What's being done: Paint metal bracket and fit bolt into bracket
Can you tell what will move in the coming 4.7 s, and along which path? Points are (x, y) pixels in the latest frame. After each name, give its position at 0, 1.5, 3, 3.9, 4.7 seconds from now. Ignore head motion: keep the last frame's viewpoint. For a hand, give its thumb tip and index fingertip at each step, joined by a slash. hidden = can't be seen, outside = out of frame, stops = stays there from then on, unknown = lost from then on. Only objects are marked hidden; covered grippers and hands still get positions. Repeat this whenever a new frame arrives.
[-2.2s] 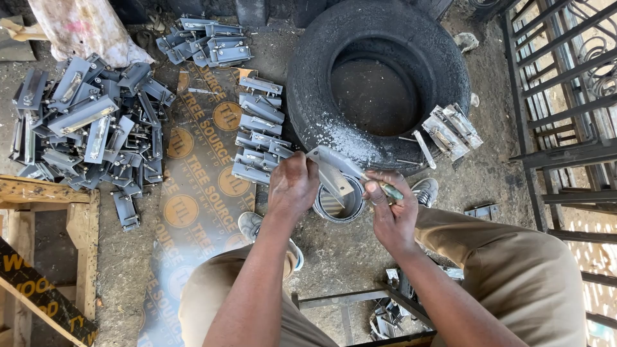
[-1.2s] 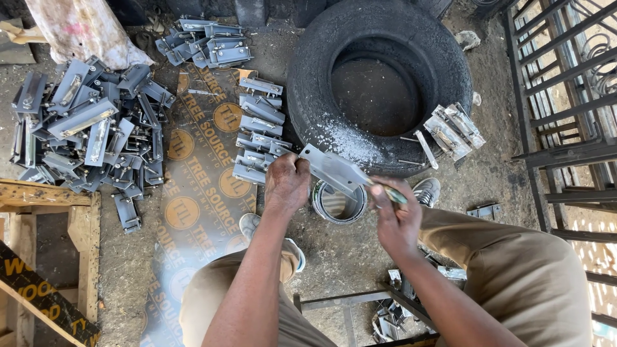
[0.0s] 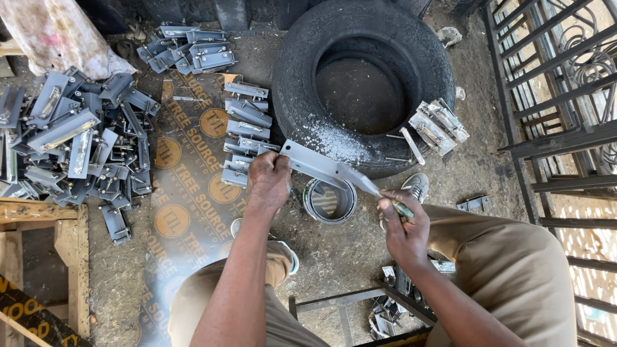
gray metal angle bracket: (314, 163) (366, 163) (311, 149) (327, 153) (337, 142)
green-handled paintbrush: (375, 192) (404, 163) (333, 214) (388, 137) (399, 123)
left hand: (283, 163)/(291, 170) (333, 182)/(330, 183) (302, 172)/(304, 178) (305, 163)/(308, 169) (306, 156)/(310, 164)
right hand: (383, 202)/(382, 197) (428, 172)/(416, 166) (335, 219)/(333, 213) (408, 130)/(401, 132) (409, 122)/(406, 121)

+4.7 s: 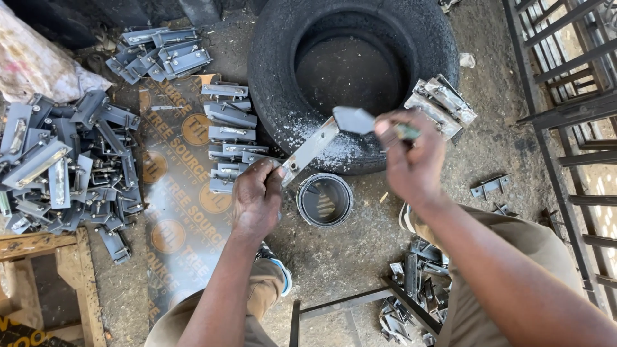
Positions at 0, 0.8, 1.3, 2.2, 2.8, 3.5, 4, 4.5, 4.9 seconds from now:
gray metal angle bracket: (309, 150) (316, 149) (320, 133) (340, 135) (328, 128) (336, 129) (324, 131) (330, 131) (330, 131)
green-handled paintbrush: (374, 124) (388, 125) (396, 117) (387, 144) (414, 110) (392, 121) (358, 160) (397, 106) (414, 107)
left hand: (276, 170)/(282, 179) (279, 166)/(286, 175) (289, 155)/(296, 161) (305, 154)/(310, 164) (296, 145)/(307, 155) (302, 147)/(302, 160) (291, 149)/(292, 158) (295, 149)/(296, 160) (296, 151)/(297, 159)
right hand: (386, 122)/(383, 121) (401, 124)/(398, 122) (406, 119)/(403, 121) (402, 131)/(397, 138) (430, 113)/(431, 113) (412, 110)/(407, 111) (364, 166)/(363, 168) (410, 113)/(406, 117) (438, 95)/(433, 99)

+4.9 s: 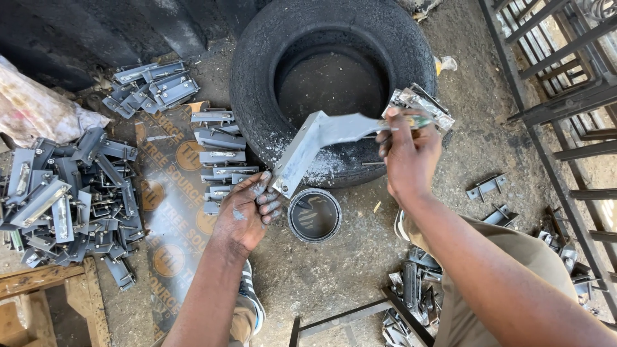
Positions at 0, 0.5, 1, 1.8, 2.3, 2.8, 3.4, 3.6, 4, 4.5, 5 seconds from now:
gray metal angle bracket: (300, 153) (297, 150) (300, 151) (302, 153) (304, 153) (287, 152) (263, 163) (263, 170) (259, 172) (260, 151) (277, 141)
green-handled paintbrush: (374, 125) (364, 138) (366, 138) (339, 172) (340, 164) (317, 207) (321, 202) (315, 213) (316, 212) (344, 178) (337, 134)
left hand: (269, 174)/(269, 183) (265, 174)/(264, 185) (266, 173)/(266, 184) (267, 174)/(270, 182) (270, 172)/(270, 179) (255, 165)/(256, 179) (262, 176)/(264, 188) (259, 183)/(261, 194) (253, 185)/(259, 193) (236, 168)/(250, 168) (244, 163)/(241, 172)
right hand: (395, 112)/(391, 116) (382, 118)/(380, 128) (385, 118)/(383, 126) (349, 162)/(351, 175) (354, 148)/(353, 158) (321, 221)/(324, 217) (322, 203)/(320, 198) (320, 209)/(318, 206) (321, 210)/(320, 206) (358, 170)/(358, 174) (357, 119)/(353, 124)

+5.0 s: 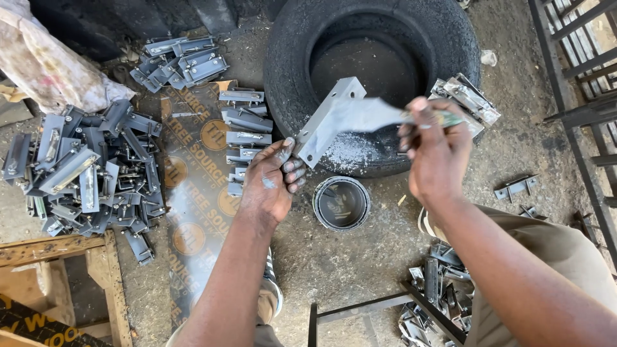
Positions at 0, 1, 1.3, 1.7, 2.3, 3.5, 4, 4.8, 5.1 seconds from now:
gray metal angle bracket: (328, 121) (337, 131) (333, 132) (331, 132) (330, 125) (334, 131) (337, 134) (341, 146) (344, 138)
green-handled paintbrush: (397, 117) (409, 110) (426, 101) (420, 105) (382, 154) (392, 141) (427, 108) (417, 104) (428, 97)
left hand: (291, 142)/(289, 151) (297, 146)/(297, 154) (295, 147)/(295, 154) (294, 147)/(295, 156) (293, 142)/(292, 156) (298, 142)/(299, 153) (310, 143)/(318, 159) (315, 154)/(308, 172) (309, 149)/(303, 168)
right hand: (422, 102)/(415, 107) (430, 96)/(427, 102) (449, 84)/(449, 91) (446, 86)/(443, 94) (392, 153)/(392, 162) (402, 139)/(404, 148) (444, 90)/(446, 106) (434, 85)/(435, 94) (445, 80)/(445, 96)

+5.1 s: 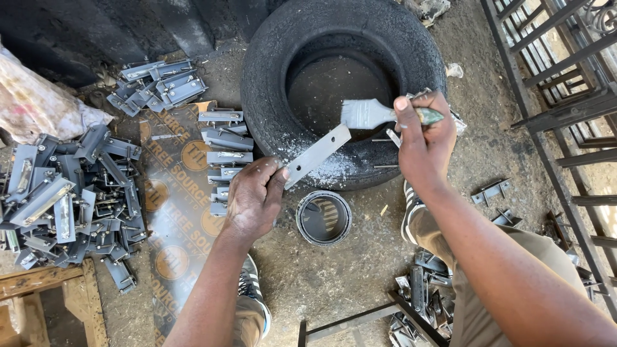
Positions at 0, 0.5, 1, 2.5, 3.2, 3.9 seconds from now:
gray metal angle bracket: (315, 156) (308, 150) (305, 144) (308, 150) (296, 147) (279, 149)
green-handled paintbrush: (390, 115) (380, 126) (388, 120) (391, 123) (377, 116) (327, 185)
left hand: (282, 169)/(277, 187) (275, 165)/(275, 182) (268, 161)/(273, 178) (280, 166)/(264, 186) (270, 162)/(271, 179) (262, 157)/(268, 173)
right hand: (404, 98)/(406, 113) (391, 111)/(396, 128) (397, 104)/(400, 121) (395, 108)/(401, 127) (389, 106)/(384, 112) (340, 184)/(340, 179)

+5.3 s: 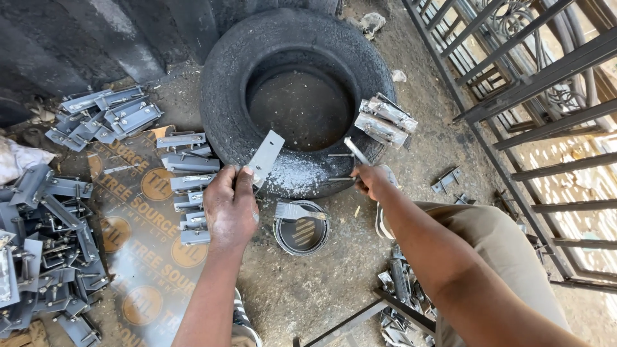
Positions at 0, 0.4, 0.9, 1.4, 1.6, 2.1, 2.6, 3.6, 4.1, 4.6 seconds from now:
gray metal angle bracket: (264, 160) (273, 152) (288, 140) (294, 140) (292, 138) (289, 135) (289, 143) (303, 143) (302, 145) (293, 144)
metal strip with two bolts: (356, 155) (335, 160) (350, 143) (347, 134) (343, 135) (338, 134) (340, 139) (344, 149) (338, 152) (328, 146)
left hand: (244, 173)/(251, 187) (269, 178)/(271, 180) (280, 176)/(282, 185) (283, 175)/(282, 184) (285, 172)/(284, 184) (288, 170)/(285, 183) (287, 176)/(284, 184) (301, 179)/(294, 187) (298, 178)/(293, 187) (284, 175)/(281, 184)
right hand: (354, 175)/(357, 176) (340, 168)/(339, 169) (346, 166)/(341, 154) (341, 155)/(339, 147) (333, 158)/(331, 150) (328, 158)/(326, 152) (321, 173)/(335, 121) (314, 183)/(330, 133) (309, 181)/(329, 133) (312, 173)/(326, 126)

